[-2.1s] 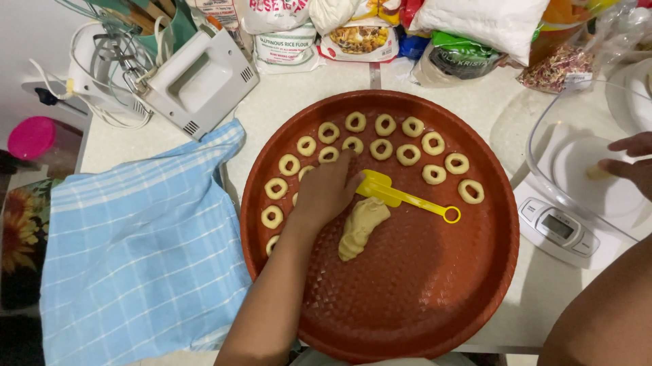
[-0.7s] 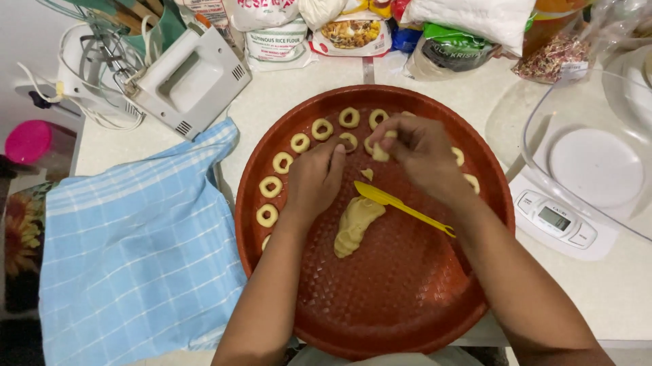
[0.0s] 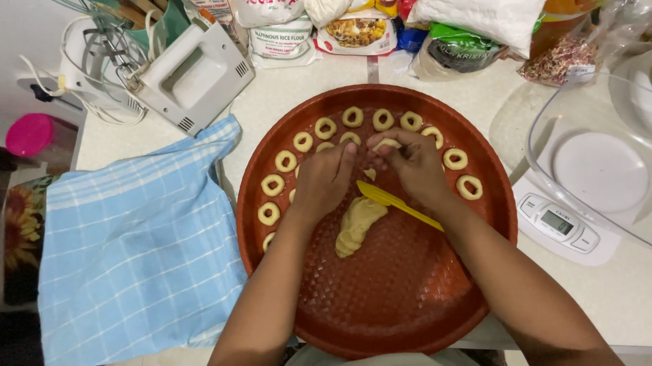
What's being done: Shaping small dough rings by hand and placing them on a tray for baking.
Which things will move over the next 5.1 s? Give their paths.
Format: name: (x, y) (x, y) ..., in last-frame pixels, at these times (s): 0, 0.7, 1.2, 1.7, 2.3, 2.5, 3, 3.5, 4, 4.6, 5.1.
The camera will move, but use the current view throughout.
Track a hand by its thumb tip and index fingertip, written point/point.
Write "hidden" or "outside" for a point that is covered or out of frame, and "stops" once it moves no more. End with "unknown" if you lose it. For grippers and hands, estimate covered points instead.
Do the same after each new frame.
small dough piece: (387, 144) (372, 163) (369, 151) (380, 146) (368, 148) (377, 154) (378, 147) (366, 152) (379, 158) (386, 146) (367, 145)
left hand: (352, 149)/(350, 160) (369, 152)/(377, 158) (368, 142)/(366, 170) (358, 140)/(352, 179) (363, 143)/(372, 154) (370, 146)/(383, 163) (366, 156)/(363, 178) (360, 148)/(366, 163) (371, 156)/(385, 159) (355, 140)/(368, 171) (364, 143)/(366, 146)
right hand: (377, 143)/(369, 141) (370, 148)/(369, 142) (353, 166)/(358, 138) (386, 149)/(373, 142) (372, 144)/(369, 135) (379, 145)/(377, 137) (365, 153)/(359, 140) (369, 169)/(352, 135) (383, 142)/(381, 137) (382, 147)/(370, 135) (374, 143)/(369, 129)

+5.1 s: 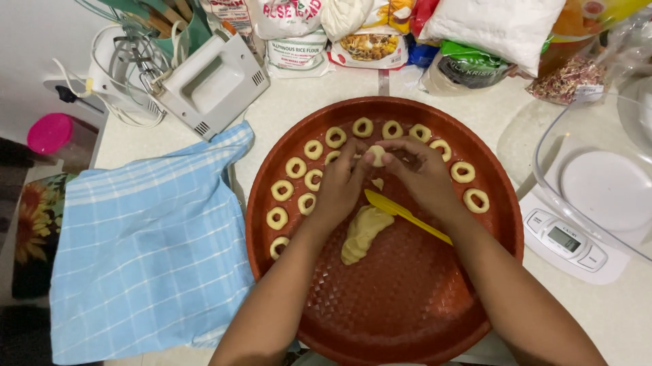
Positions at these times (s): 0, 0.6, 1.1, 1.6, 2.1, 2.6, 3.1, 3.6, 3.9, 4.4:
left hand: (374, 153)/(375, 157) (378, 163)/(387, 159) (376, 165)/(385, 161) (369, 157)/(370, 159) (375, 162)/(374, 166) (370, 160)/(369, 162) (362, 152)/(368, 157) (362, 152)/(367, 165) (359, 152)/(370, 172) (369, 153)/(375, 161)
right hand: (383, 154)/(379, 140) (388, 151)/(384, 151) (378, 169)/(380, 149) (383, 166)/(374, 156) (378, 160)/(374, 148) (392, 149)/(388, 146) (376, 165)/(390, 113) (368, 175)/(367, 143) (371, 176)/(368, 152) (374, 166)/(375, 149)

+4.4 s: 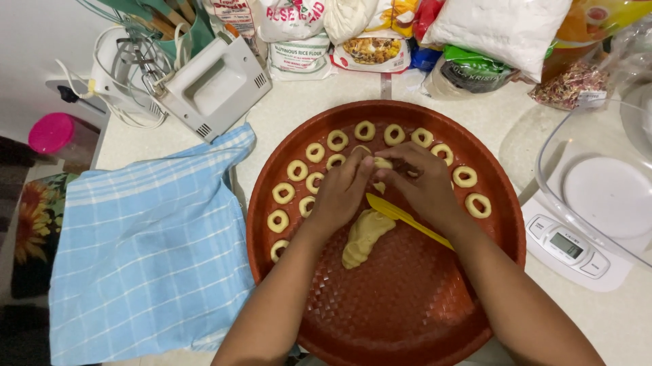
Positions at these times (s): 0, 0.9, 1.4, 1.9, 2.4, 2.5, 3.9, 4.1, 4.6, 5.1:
small dough piece: (382, 163) (376, 164) (382, 160) (383, 165) (381, 167) (383, 169) (616, 196) stops
left hand: (372, 157)/(377, 165) (362, 155)/(375, 179) (379, 161)/(376, 170) (372, 156)/(379, 175) (388, 169)/(380, 184) (390, 175)/(382, 185) (393, 190)/(388, 193) (387, 186)/(379, 192) (383, 189)/(380, 184) (384, 194)/(385, 185)
right hand: (376, 170)/(377, 153) (383, 168)/(381, 166) (377, 171)/(390, 151) (388, 163)/(384, 149) (384, 161)/(382, 156) (384, 165)/(384, 161) (629, 199)/(631, 191) (602, 134)/(611, 128) (403, 167)/(399, 160) (402, 172)/(397, 163)

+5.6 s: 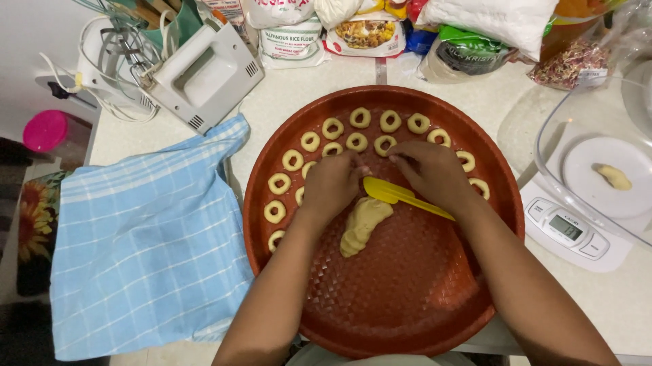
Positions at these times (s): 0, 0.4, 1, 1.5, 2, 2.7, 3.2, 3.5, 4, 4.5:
yellow plastic spatula: (409, 199) (409, 199) (409, 199) (409, 199) (409, 199) (409, 199) (409, 199) (407, 192) (409, 201) (406, 213)
left hand: (364, 172)/(362, 171) (359, 181)/(355, 180) (372, 207)/(360, 202) (363, 202)/(355, 201) (363, 198)/(357, 200) (373, 198)/(365, 198) (376, 174)/(367, 179) (366, 170)/(360, 171) (363, 172)/(362, 173) (365, 175)/(362, 177)
right hand: (393, 159)/(388, 151) (393, 162)/(388, 154) (393, 163)/(388, 156) (392, 162)/(387, 154) (393, 163)/(388, 154) (393, 164)/(387, 155) (393, 163)/(387, 156) (391, 177)/(384, 169) (391, 187)/(386, 172) (392, 178)/(389, 168)

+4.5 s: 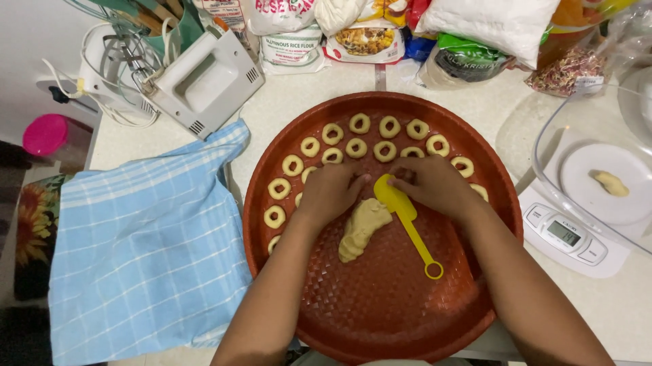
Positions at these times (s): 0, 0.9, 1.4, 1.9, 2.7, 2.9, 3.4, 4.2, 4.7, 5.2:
small dough piece: (610, 183) (607, 178) (424, 140) (362, 169) (348, 157) (357, 152) (363, 151) (385, 162) (374, 165) (385, 170)
yellow plastic spatula: (406, 219) (419, 253) stops
left hand: (365, 180)/(363, 182) (396, 190)/(375, 210) (367, 157)/(365, 175) (379, 166)/(388, 172) (357, 152)/(354, 171) (351, 157)/(361, 152) (362, 154)/(363, 154) (378, 162)/(378, 188) (371, 150)/(381, 167) (379, 162)/(386, 172)
right hand: (392, 183)/(389, 173) (589, 190)/(594, 173) (425, 143)/(412, 122) (373, 177)/(368, 159) (378, 192)/(377, 193) (372, 209)/(371, 208) (381, 164)/(384, 174) (379, 169)/(371, 153) (365, 177)/(361, 158) (385, 157)/(384, 156)

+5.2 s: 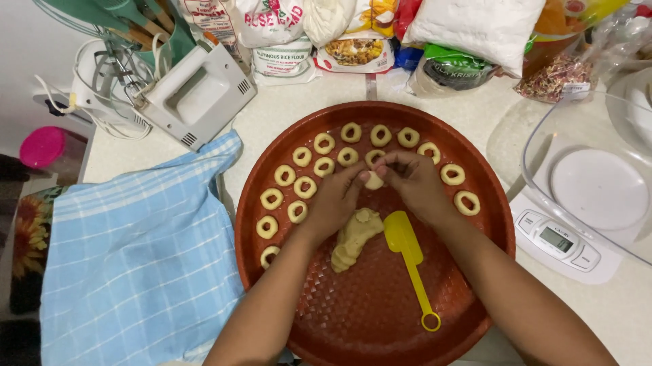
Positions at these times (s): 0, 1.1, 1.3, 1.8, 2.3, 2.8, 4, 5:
left hand: (370, 172)/(377, 181) (371, 173)/(367, 191) (361, 168)/(361, 177) (357, 169)/(364, 177) (364, 169)/(364, 176) (363, 170)/(365, 172) (364, 168)/(363, 186) (360, 164)/(363, 183)
right hand: (377, 165)/(375, 164) (373, 180)/(365, 169) (362, 181)/(356, 159) (361, 180)/(364, 161) (368, 177)/(366, 162) (363, 177)/(364, 164) (363, 179)/(368, 161) (364, 181)/(361, 166)

